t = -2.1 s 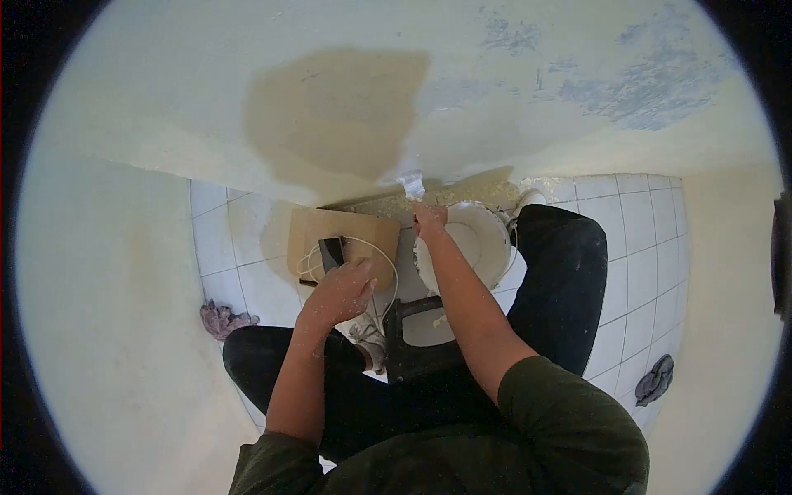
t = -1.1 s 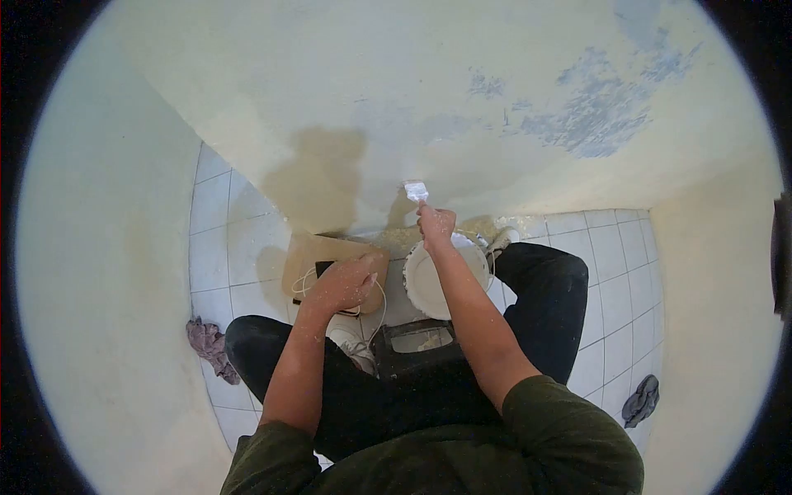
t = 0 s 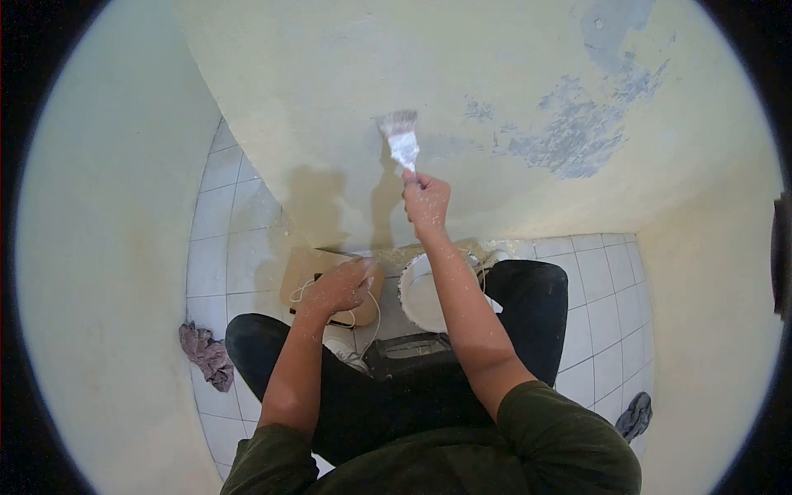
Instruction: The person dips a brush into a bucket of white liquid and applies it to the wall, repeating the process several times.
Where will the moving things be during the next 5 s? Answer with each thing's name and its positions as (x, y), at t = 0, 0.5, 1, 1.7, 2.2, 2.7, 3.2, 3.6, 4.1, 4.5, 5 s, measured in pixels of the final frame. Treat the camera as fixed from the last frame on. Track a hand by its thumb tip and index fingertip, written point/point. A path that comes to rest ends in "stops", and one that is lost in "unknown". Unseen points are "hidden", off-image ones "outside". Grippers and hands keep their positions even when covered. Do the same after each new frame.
paintbrush: (403, 146) (404, 219) (417, 81) (433, 262) (442, 287) (445, 298) (442, 292) (438, 293) (434, 301) stops
left hand: (368, 281)/(370, 264) (366, 283)/(371, 261) (366, 282)/(373, 257) (365, 286)/(372, 264) (380, 294)/(383, 275) (424, 304)/(424, 282) (417, 305)/(419, 289) (415, 306)/(416, 293) (408, 307)/(410, 295) (406, 308)/(406, 298) (403, 315)/(402, 304)
right hand: (406, 171)/(403, 182) (406, 231)/(408, 245) (424, 116)/(413, 135) (440, 266)/(443, 274) (447, 296)/(448, 293) (451, 293)/(453, 291) (447, 296)/(452, 292) (441, 298)/(447, 295) (435, 307)/(443, 302) (432, 305)/(440, 301) (431, 302)/(436, 298)

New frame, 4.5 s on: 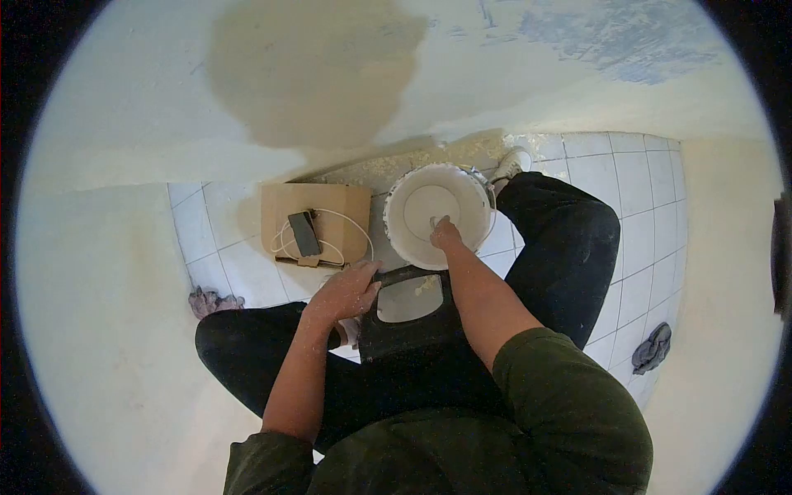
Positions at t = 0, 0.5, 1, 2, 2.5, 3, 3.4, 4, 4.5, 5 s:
paintbrush: (436, 223) (428, 222) (434, 241) (433, 260) (435, 252) (415, 228) (334, 216) (262, 212) (190, 175) (248, 182)
left hand: (376, 286)/(378, 265) (376, 291)/(377, 269) (390, 296)/(390, 272) (382, 296)/(390, 271) (377, 294)/(380, 266) (361, 299)/(362, 268) (325, 284)/(345, 260) (281, 246)/(300, 239) (205, 213)/(225, 208) (251, 198)/(266, 198)
right hand: (432, 232)/(441, 223) (429, 227)/(437, 219) (444, 259)/(445, 254) (442, 260)/(444, 271) (445, 252)/(441, 261) (430, 241)/(427, 247) (363, 247)/(356, 269) (338, 257)/(337, 262) (348, 221)/(349, 229) (327, 214)/(339, 222)

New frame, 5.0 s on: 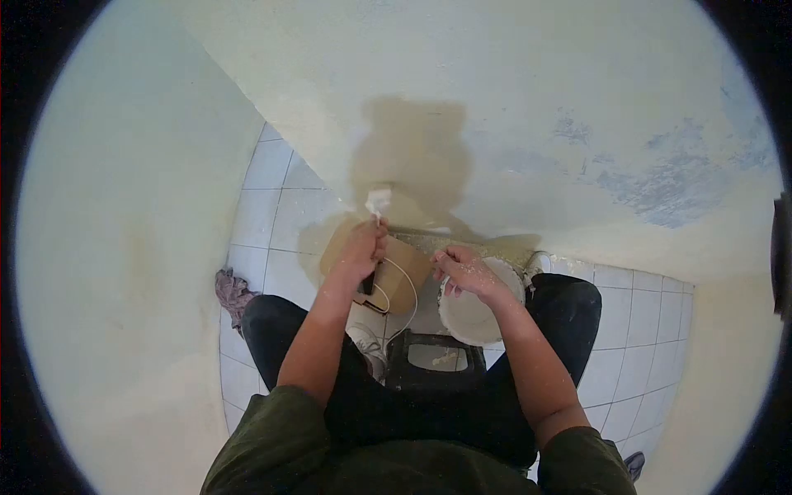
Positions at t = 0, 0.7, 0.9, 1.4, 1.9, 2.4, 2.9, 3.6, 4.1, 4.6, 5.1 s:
paintbrush: (379, 204) (357, 154) (382, 203) (317, 123) (368, 181) (325, 108) (362, 133) (405, 216) (399, 209) (318, 67) (383, 160)
left hand: (375, 217)/(385, 223) (354, 185)/(366, 189) (378, 218)/(384, 225) (313, 148)/(332, 156) (370, 201)/(378, 208) (318, 136)/(337, 147) (357, 163)/(371, 175) (403, 227)/(408, 232) (398, 215)/(404, 220) (308, 104)/(333, 117) (381, 186)/(391, 196)
right hand: (438, 254)/(437, 265) (457, 273)/(454, 281) (455, 274)/(453, 280) (444, 275)/(442, 280) (450, 276)/(448, 283) (446, 272)/(446, 280) (451, 274)/(449, 282) (451, 257)/(454, 265) (453, 258)/(456, 263) (455, 270)/(458, 272) (457, 268)/(461, 271)

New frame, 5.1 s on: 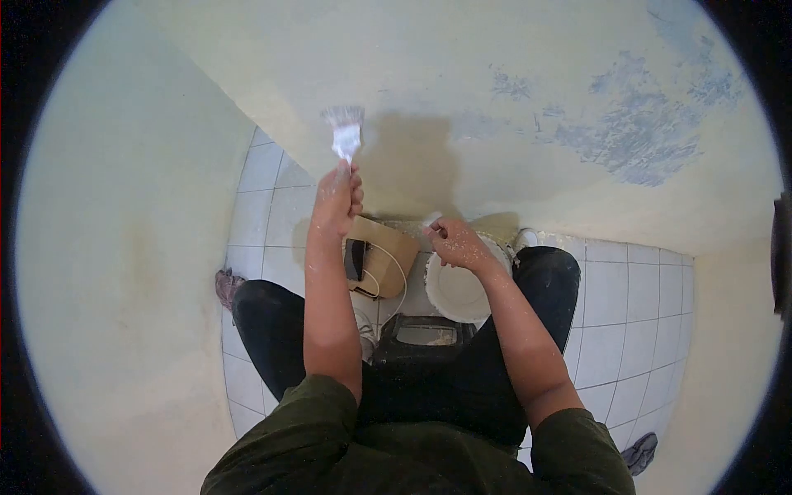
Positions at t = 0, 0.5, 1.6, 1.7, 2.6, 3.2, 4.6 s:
paintbrush: (346, 137) (379, 217) (341, 127) (361, 155) (390, 202) (309, 97) (416, 223)
left hand: (346, 160)/(357, 169) (377, 214)/(383, 218) (340, 151)/(353, 159) (361, 174)/(371, 182) (391, 209)/(396, 212) (301, 124)/(317, 130) (422, 251)/(424, 247)
right hand: (426, 232)/(433, 238) (423, 226)/(432, 230) (423, 237)/(431, 242) (423, 236)/(431, 238) (429, 232)/(440, 236) (425, 247)/(433, 247) (412, 232)/(408, 250)

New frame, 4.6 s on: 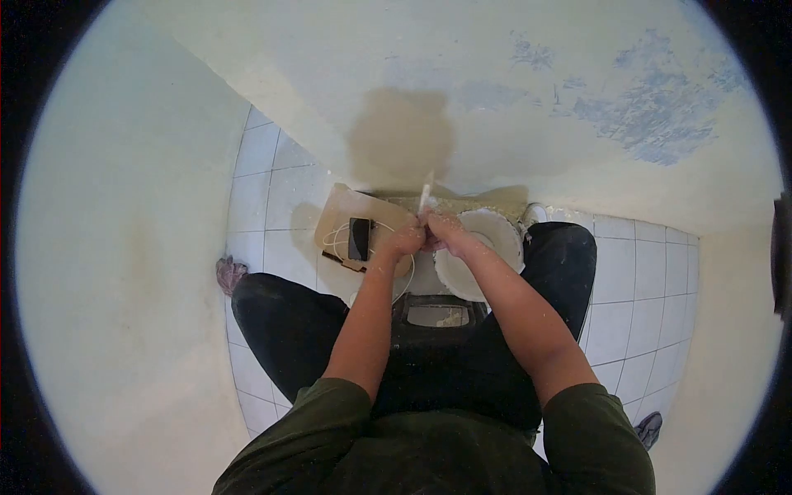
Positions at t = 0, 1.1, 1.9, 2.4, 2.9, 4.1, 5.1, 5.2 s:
paintbrush: (426, 199) (465, 250) (465, 252) (470, 257) (458, 264) (462, 272) (465, 270) (468, 269)
left hand: (433, 229)/(434, 224) (375, 246)/(352, 227) (361, 238)/(358, 224) (419, 231)/(421, 214) (445, 253)/(449, 243) (434, 294)/(432, 275) stops
right hand: (422, 209)/(418, 228) (467, 260)/(470, 264) (469, 264)/(475, 265) (476, 264)/(481, 263) (462, 270)/(467, 265) (459, 290)/(462, 288) (468, 282)/(463, 286) (471, 278)/(465, 280)

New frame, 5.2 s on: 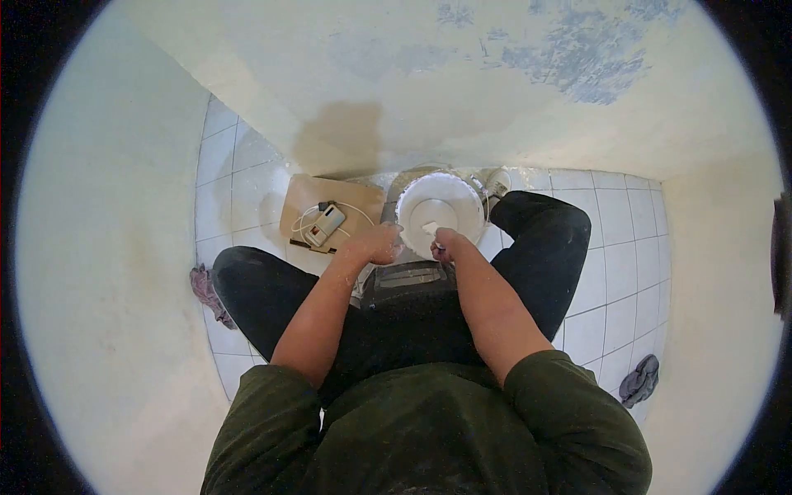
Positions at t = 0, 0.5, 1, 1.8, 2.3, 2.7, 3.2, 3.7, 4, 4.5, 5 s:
paintbrush: (431, 230) (437, 216) (393, 111) outside hidden (227, 70) hidden (255, 80) outside (201, 17) hidden
left hand: (400, 249)/(399, 230) (393, 238)/(391, 220) (326, 205)/(325, 186) (251, 197)/(251, 172) (241, 178)/(236, 148) (239, 173)/(230, 144) (244, 174)/(236, 144) (244, 174)/(235, 145) (246, 170)/(237, 141) (243, 173)/(235, 143) (253, 170)/(249, 141)
right hand: (436, 239)/(430, 241) (440, 227)/(438, 231) (432, 135)/(433, 146) unknown

